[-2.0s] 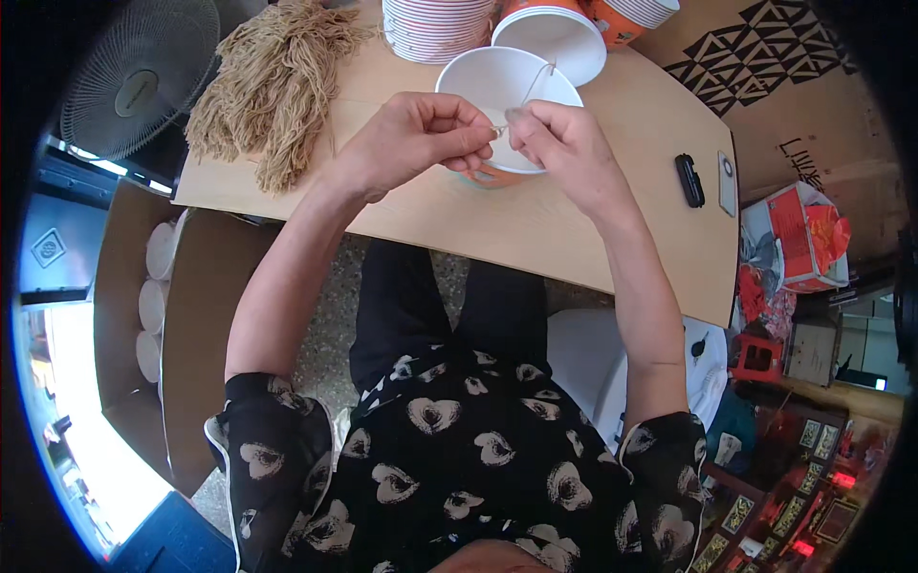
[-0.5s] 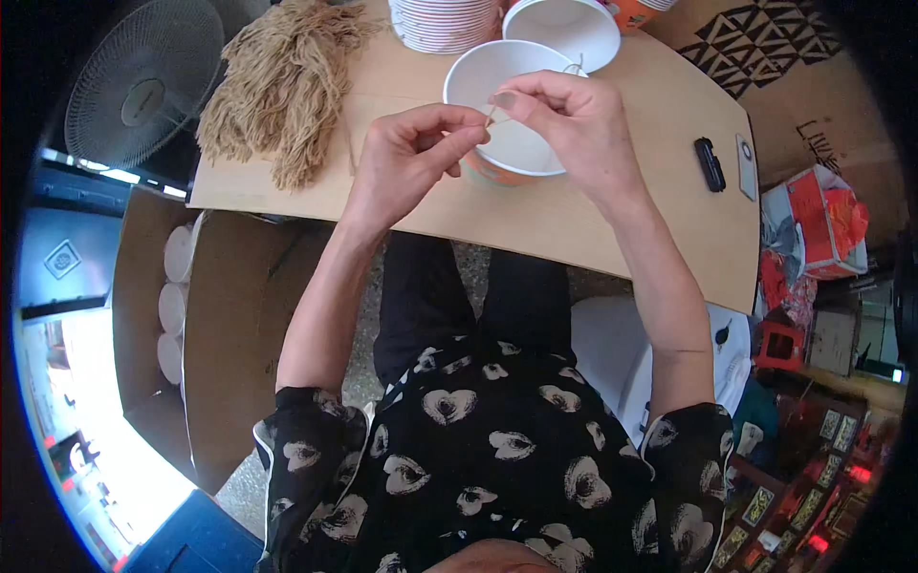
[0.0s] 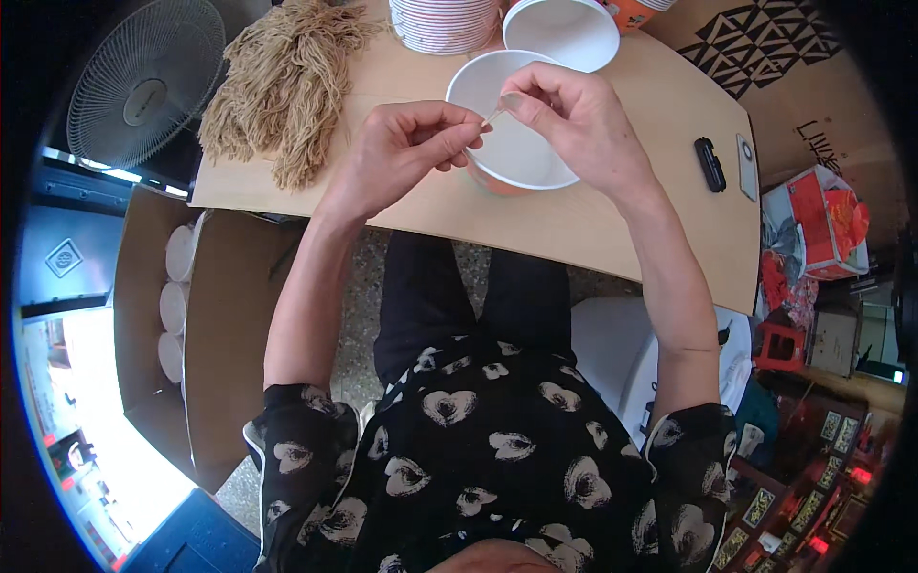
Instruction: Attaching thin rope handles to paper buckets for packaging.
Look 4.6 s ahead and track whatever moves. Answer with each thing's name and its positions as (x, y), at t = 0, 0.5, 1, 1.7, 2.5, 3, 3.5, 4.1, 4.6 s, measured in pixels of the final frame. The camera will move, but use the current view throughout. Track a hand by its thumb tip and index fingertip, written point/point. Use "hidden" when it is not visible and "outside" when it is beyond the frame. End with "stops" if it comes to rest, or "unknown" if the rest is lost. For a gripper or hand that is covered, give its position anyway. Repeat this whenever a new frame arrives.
orange paper bucket with white interior: (516, 129) (528, 132) (525, 132) (524, 133) (524, 131) (522, 137) (525, 147) (525, 144) (513, 140)
thin tan twine strand: (493, 115) (485, 118) (473, 118) (474, 123) (465, 119) (471, 102) (498, 108) (493, 120) (485, 122)
left hand: (472, 130)/(481, 129) (473, 135)/(480, 124) (469, 132)/(462, 106) (465, 135)/(458, 126) (454, 122)/(455, 111) (465, 125)/(465, 108) (493, 127)/(497, 142) (480, 122)/(488, 136) (475, 126)/(492, 148)
right hand: (508, 103)/(505, 105) (489, 99)/(476, 101) (476, 102)/(475, 121) (474, 108)/(478, 126) (473, 110)/(479, 127) (484, 84)/(481, 101) (505, 92)/(498, 103) (499, 103)/(490, 111) (500, 95)/(494, 103)

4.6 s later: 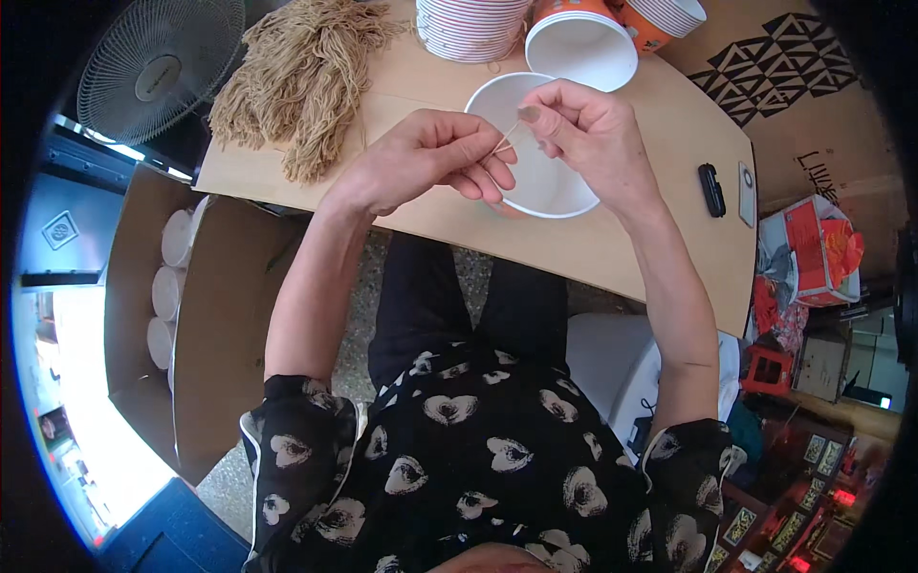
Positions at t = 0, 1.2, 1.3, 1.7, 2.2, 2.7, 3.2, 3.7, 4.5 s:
orange paper bucket with white interior: (534, 155) (531, 167) (530, 168) (528, 170) (529, 171) (525, 171) (533, 174) stops
thin tan twine strand: (508, 135) (497, 133) (493, 134) (483, 136) (490, 133) (482, 130) (497, 134) stops
left hand: (498, 137)/(511, 160) (483, 150)/(487, 137) (479, 151)/(481, 133) (477, 150)/(472, 126) (475, 151)/(480, 134) (470, 139)/(468, 132) (476, 132)/(476, 136) (487, 135)/(489, 136) (491, 146)/(488, 138)
right hand: (526, 109)/(518, 117) (504, 115)/(492, 118) (498, 118)/(488, 126) (489, 127)/(485, 138) (490, 124)/(491, 137) (497, 118)/(490, 129) (513, 137)/(508, 123) (507, 151)/(511, 144) (508, 137)/(502, 143)

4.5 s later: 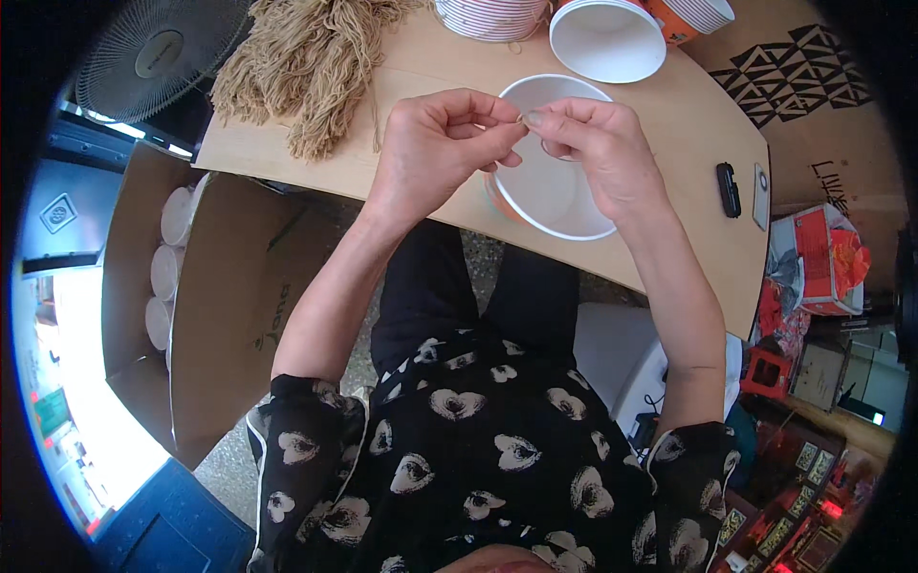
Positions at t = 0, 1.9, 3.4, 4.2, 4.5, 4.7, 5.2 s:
orange paper bucket with white interior: (556, 163) (557, 168) (567, 171) (565, 174) (577, 176) (579, 173) (590, 174)
thin tan twine strand: (528, 123) (542, 121) (532, 126) (541, 118) (543, 104) (564, 123) (606, 101)
left hand: (517, 129)/(513, 120) (504, 127)/(504, 119) (516, 134)/(521, 119) (528, 127)/(528, 131) (517, 121)/(521, 124) (517, 128)/(521, 129) (510, 153)/(515, 138)
right hand: (535, 121)/(528, 126) (534, 130)/(521, 116) (550, 114)/(542, 108) (546, 104)/(555, 107) (562, 109)/(577, 98) (586, 127)/(591, 119) (649, 93)/(642, 91)

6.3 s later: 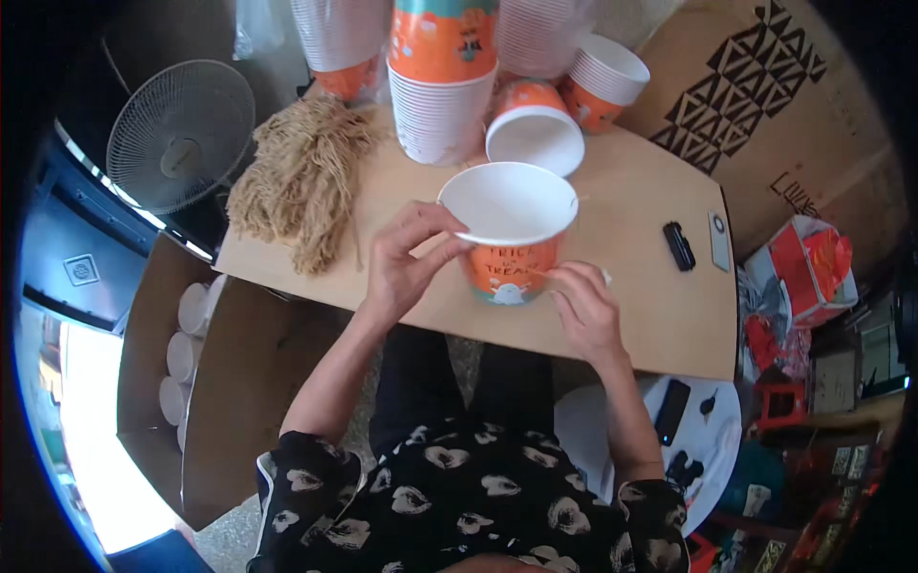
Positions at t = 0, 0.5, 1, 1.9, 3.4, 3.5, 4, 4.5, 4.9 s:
orange paper bucket with white interior: (508, 233) outside (461, 21) (445, 49) (445, 49) (445, 49) (445, 49) hidden hidden
orange paper bucket with white interior: (535, 139) (535, 139) (535, 139) (562, 148) (552, 164) (558, 167) (569, 148) (573, 132) (500, 220)
short stack of orange paper buckets: (531, 103) (531, 103) (531, 103) (524, 127) (546, 118) (551, 117) (547, 99) (549, 123) (550, 142)
left hand: (463, 243)/(462, 226) outside (389, 25)/(398, 21) (389, 123)/(393, 119) (512, 149)/(509, 148) (516, 155)/(513, 153) (527, 130)/(513, 122) (372, 125)/(373, 111) (351, 251)/(349, 245)
right hand: (557, 294)/(559, 268) outside outside (587, 112)/(584, 100) (597, 154)/(604, 153) (600, 161)/(607, 159) (612, 123)/(622, 116) (636, 132)/(625, 126) (553, 199)/(550, 206)

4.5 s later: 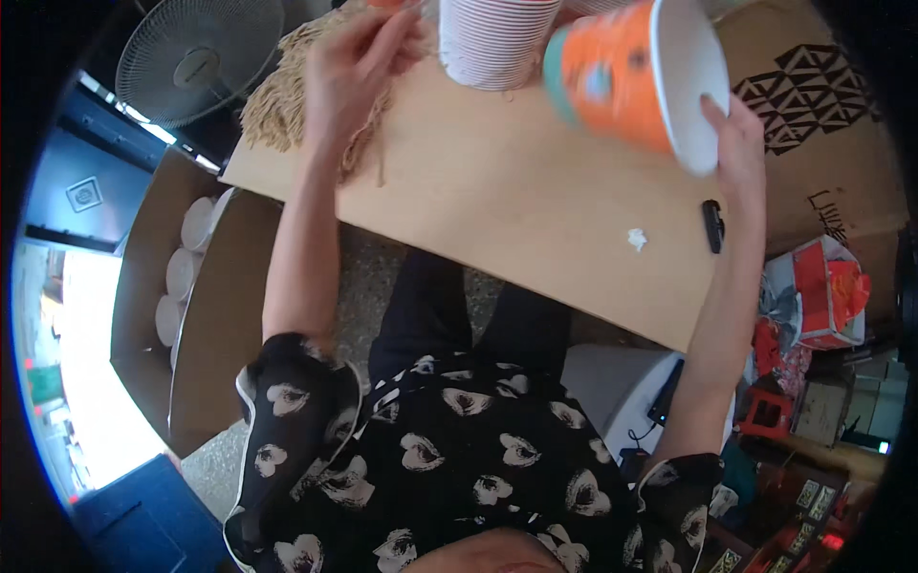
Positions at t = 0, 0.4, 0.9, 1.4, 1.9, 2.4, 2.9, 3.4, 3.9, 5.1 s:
orange paper bucket with white interior: (638, 80) (541, 156) (537, 161) (537, 161) (537, 161) (537, 161) (537, 161) (513, 144) stops
short stack of orange paper buckets: (612, 74) (611, 101) stops
thin tan twine strand: hidden (381, 153) (382, 128) (402, 147) (474, 239) (525, 319) (530, 293) (536, 273) (518, 270) (510, 274)
left hand: (416, 29)/(418, 17) (370, 168)/(368, 161) (388, 139)/(375, 145) (415, 213)/(413, 212) (464, 327)/(461, 326) (511, 327)/(509, 328) (540, 330)/(529, 322) (483, 202)/(504, 190) (512, 203)/(519, 189) (537, 197)/(535, 190)
right hand: (701, 99)/(689, 91) (600, 146)/(595, 153) (572, 262)/(568, 263) (511, 297)/(504, 285) (481, 333)/(474, 306) (551, 346)/(552, 346) (538, 336)/(542, 323) (609, 279)/(610, 275) (543, 240)/(541, 241) (538, 217)/(535, 218)

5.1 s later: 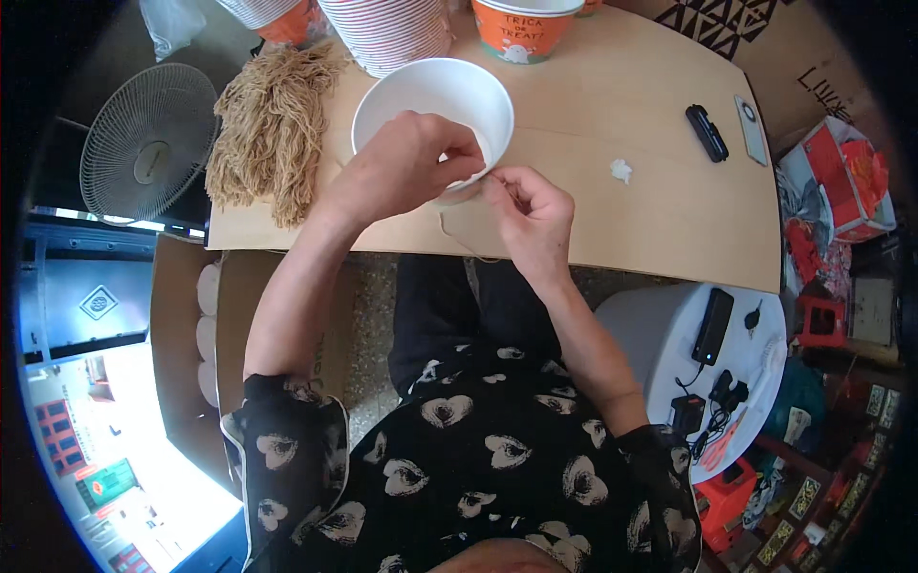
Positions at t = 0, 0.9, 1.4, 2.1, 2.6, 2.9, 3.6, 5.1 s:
orange paper bucket with white interior: (433, 122) (445, 122) (435, 123) (455, 130) (456, 133) (443, 130) (448, 136) (451, 137)
thin tan twine strand: (473, 252) (517, 156) (548, 141) (561, 154) (593, 186) (579, 195) (552, 173) (541, 162)
left hand: (473, 163)/(473, 156) (526, 160)/(551, 106) (537, 156)/(548, 136) (534, 158)/(547, 169) (539, 174)/(553, 171) (533, 167)/(543, 154) (532, 178)/(536, 168) (520, 164)/(523, 170)
right hand: (487, 182)/(485, 184) (541, 144)/(536, 142) (573, 132)/(566, 130) (588, 150)/(579, 144) (582, 148)/(570, 142) (569, 150)/(555, 145) (564, 153)/(553, 148) (561, 176)/(558, 160)

